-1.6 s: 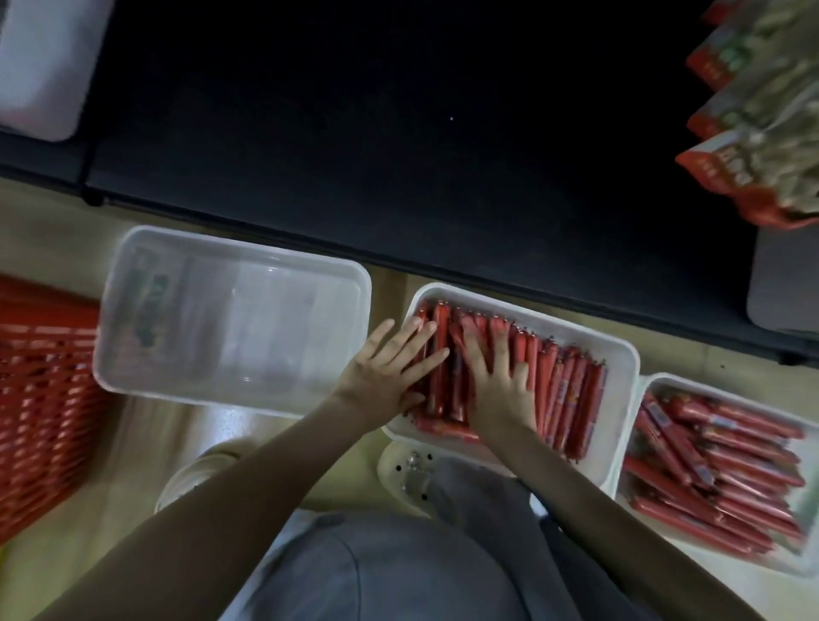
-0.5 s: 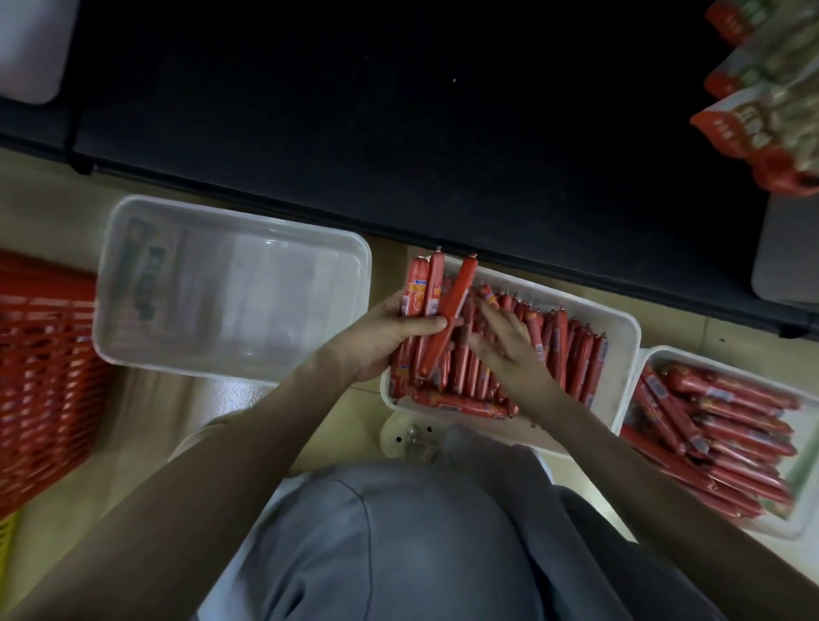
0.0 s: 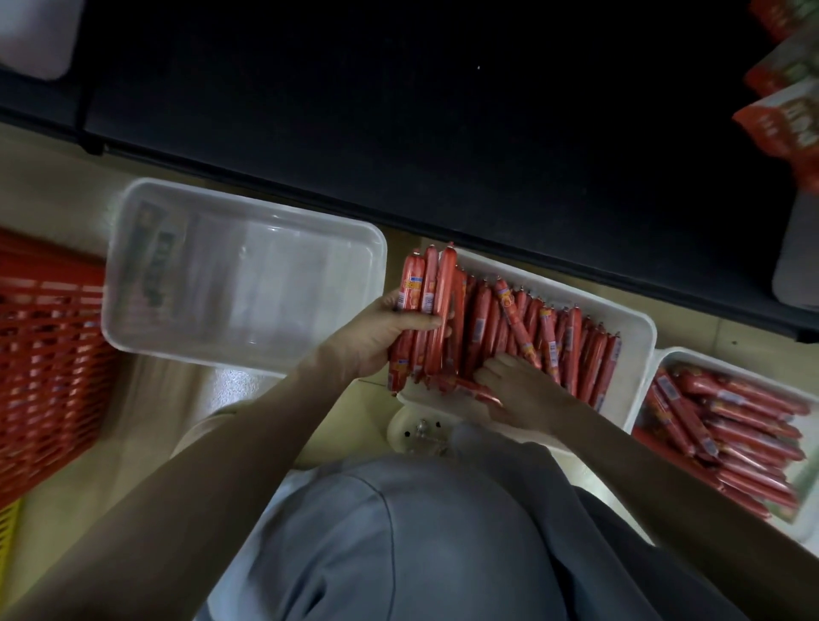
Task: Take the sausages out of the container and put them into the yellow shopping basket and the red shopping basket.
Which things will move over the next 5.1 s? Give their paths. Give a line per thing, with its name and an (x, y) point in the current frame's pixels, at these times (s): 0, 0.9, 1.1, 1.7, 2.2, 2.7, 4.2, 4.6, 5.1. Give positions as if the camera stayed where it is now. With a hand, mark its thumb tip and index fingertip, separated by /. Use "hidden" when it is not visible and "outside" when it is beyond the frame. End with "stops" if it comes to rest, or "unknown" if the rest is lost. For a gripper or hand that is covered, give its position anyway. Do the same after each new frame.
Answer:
bunch of red sausages: (424, 318) (404, 276) (337, 237) hidden hidden outside outside outside outside
small bunch of red sausages: (473, 391) (509, 269) (417, 193) hidden hidden hidden outside outside outside
left hand: (443, 328)/(448, 306) (435, 283)/(440, 258) (383, 249)/(388, 195) unknown
right hand: (484, 409)/(477, 390) (488, 314)/(476, 294) (446, 298)/(402, 250) unknown

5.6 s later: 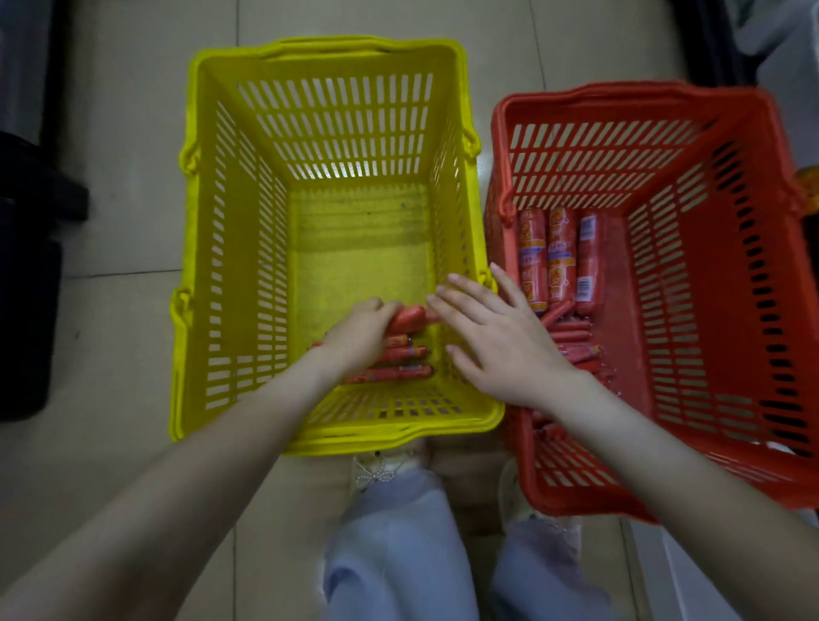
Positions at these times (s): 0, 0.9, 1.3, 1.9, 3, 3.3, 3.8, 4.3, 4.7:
right hand: (449, 345)/(435, 297) outside unknown

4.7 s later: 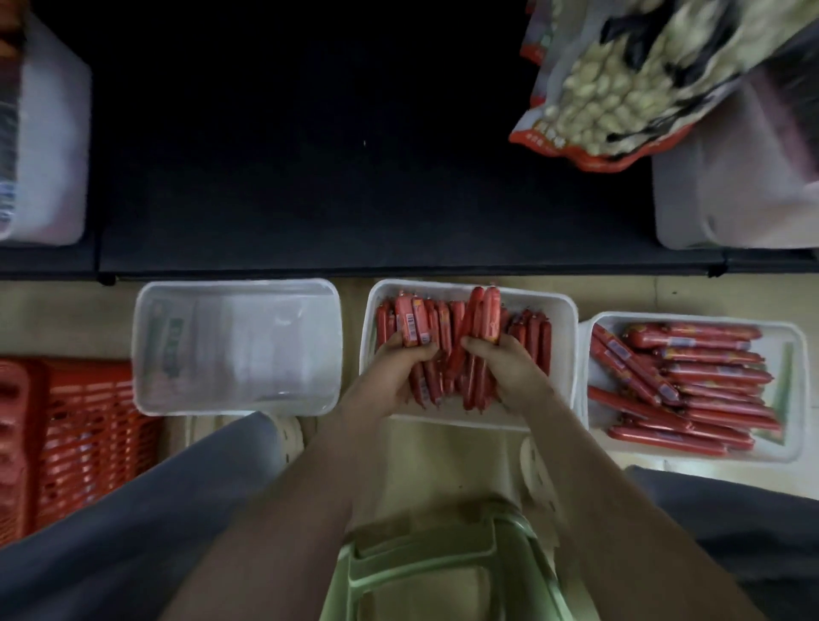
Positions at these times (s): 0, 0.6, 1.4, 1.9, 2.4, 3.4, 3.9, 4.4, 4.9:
bunch of red sausages: (417, 346) (37, 457) hidden outside outside outside outside (40, 492) outside
red wrapped sausage: (486, 346) hidden hidden outside outside hidden hidden hidden hidden
left hand: (440, 349)/(442, 332) (29, 535)/(92, 359) unknown

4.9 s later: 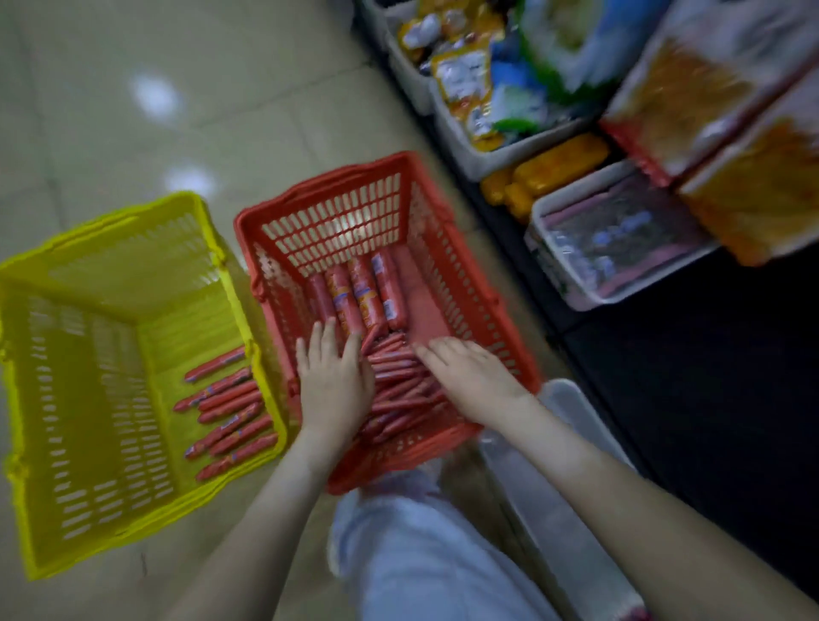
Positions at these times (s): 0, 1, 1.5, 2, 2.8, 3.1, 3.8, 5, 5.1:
left hand: (365, 367)/(357, 345) outside outside outside outside outside unknown

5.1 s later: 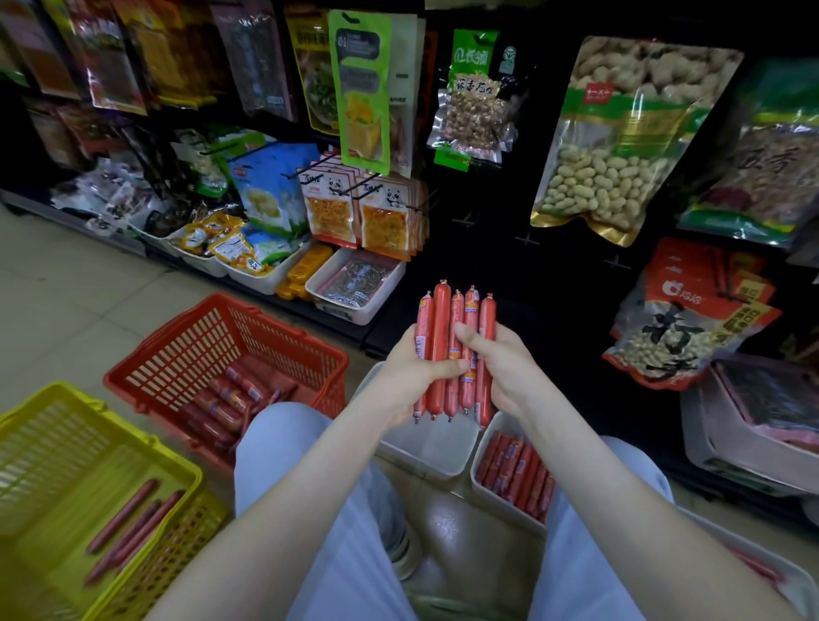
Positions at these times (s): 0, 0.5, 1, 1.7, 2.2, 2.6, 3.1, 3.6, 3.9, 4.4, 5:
bunch of red sausages: (470, 355) (344, 323) (202, 384) (258, 421) stops
red wrapped sausage: (439, 348) (222, 319) (50, 416) (147, 380) (212, 373) (237, 375) (154, 429) (146, 433) (138, 456) (132, 526) (161, 459)
red wrapped sausage: (422, 356) (237, 340) (72, 444) (155, 402) (211, 394) (257, 416) hidden hidden hidden hidden hidden
left hand: (467, 366)/(454, 329) (272, 324)/(265, 311) (97, 415)/(92, 411) (176, 394)/(168, 390) (216, 396)/(209, 394) (266, 423)/(250, 407) (147, 480)/(146, 468) (192, 446)/(166, 454) (162, 470)/(154, 457) (145, 548)/(137, 518) (345, 362)/(346, 347)
right hand: (453, 325)/(446, 317) (321, 313)/(316, 310) (210, 392)/(193, 385) (255, 454)/(237, 435) (225, 379)/(220, 378) (267, 388)/(250, 375) (158, 445)/(144, 444) (157, 447)/(138, 430) (168, 444)/(154, 446) (158, 472)/(145, 455) (375, 345)/(361, 319)

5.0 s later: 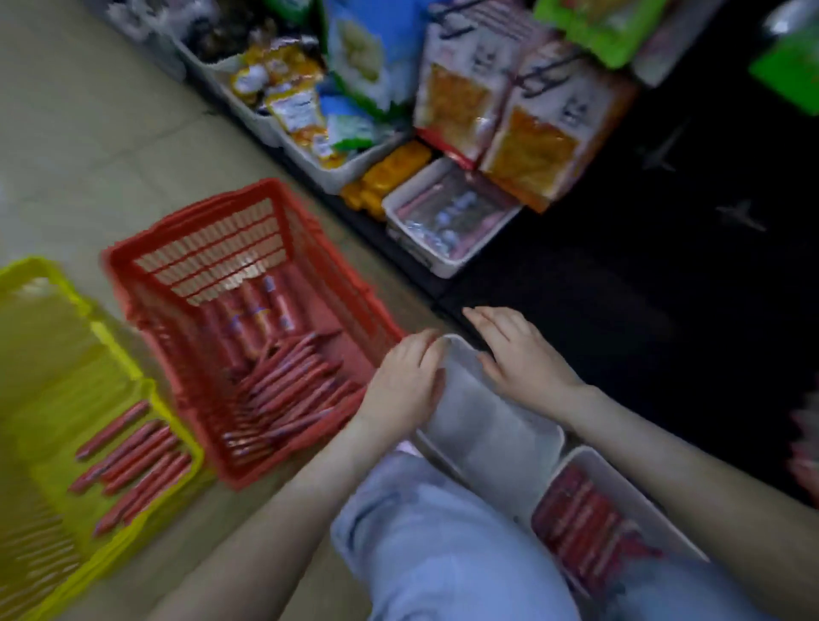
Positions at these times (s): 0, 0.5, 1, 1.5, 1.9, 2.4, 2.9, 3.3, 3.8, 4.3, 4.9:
bunch of red sausages: hidden (599, 518) (593, 537) (770, 476) outside outside (327, 489) (355, 493) (242, 507) (208, 370) (193, 355)
left hand: (435, 377)/(438, 347) (551, 482)/(571, 475) (548, 490)/(585, 475) (739, 474)/(694, 414) outside outside (344, 611)/(346, 447) (392, 604)/(359, 486) (269, 599)/(235, 494) (233, 422)/(206, 374) (216, 395)/(209, 359)
right hand: (483, 358)/(472, 312) (609, 528)/(587, 496) (600, 568)/(583, 542) (735, 457)/(748, 448) outside unknown

